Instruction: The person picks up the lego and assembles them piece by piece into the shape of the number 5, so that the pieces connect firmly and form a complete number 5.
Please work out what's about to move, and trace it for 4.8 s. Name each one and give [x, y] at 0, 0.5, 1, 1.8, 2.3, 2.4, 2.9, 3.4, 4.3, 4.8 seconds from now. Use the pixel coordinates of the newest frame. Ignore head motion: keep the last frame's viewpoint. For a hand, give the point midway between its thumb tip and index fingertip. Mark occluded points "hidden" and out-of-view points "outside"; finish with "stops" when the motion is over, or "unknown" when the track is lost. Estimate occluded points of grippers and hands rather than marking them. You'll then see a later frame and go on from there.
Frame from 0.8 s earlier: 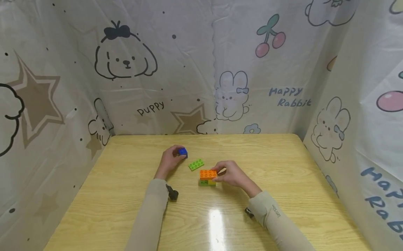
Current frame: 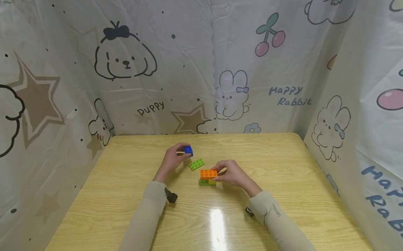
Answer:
blue square lego brick: [188, 151] [191, 151] [195, 154] [201, 164] [203, 167] [203, 168] stops
left hand: [190, 149] [193, 150] [197, 153] [204, 162] [206, 166] stops

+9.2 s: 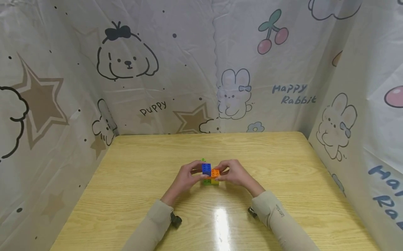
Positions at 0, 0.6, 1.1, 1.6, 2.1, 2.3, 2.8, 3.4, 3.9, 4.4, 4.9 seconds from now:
left hand: [208, 169] [207, 169] [208, 167] [198, 160] [194, 159] [197, 161] [198, 163] [198, 162] [197, 158] [200, 157] [202, 159]

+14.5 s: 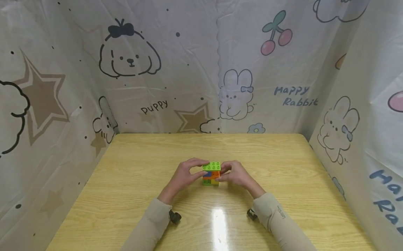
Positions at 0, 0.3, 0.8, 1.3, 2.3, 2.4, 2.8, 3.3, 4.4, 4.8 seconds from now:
blue square lego brick: [208, 174] [208, 174] [208, 174] [207, 170] [206, 162] [206, 161] stops
flat lime green lego plate: [212, 166] [212, 166] [212, 166] [211, 162] [211, 155] stops
orange, yellow and green lego stack: [212, 179] [212, 179] [212, 179] [212, 178] [213, 175] [213, 175] [213, 173] stops
left hand: [208, 167] [208, 167] [208, 167] [208, 162] [205, 157] stops
right hand: [216, 175] [216, 175] [216, 175] [215, 173] [215, 167] stops

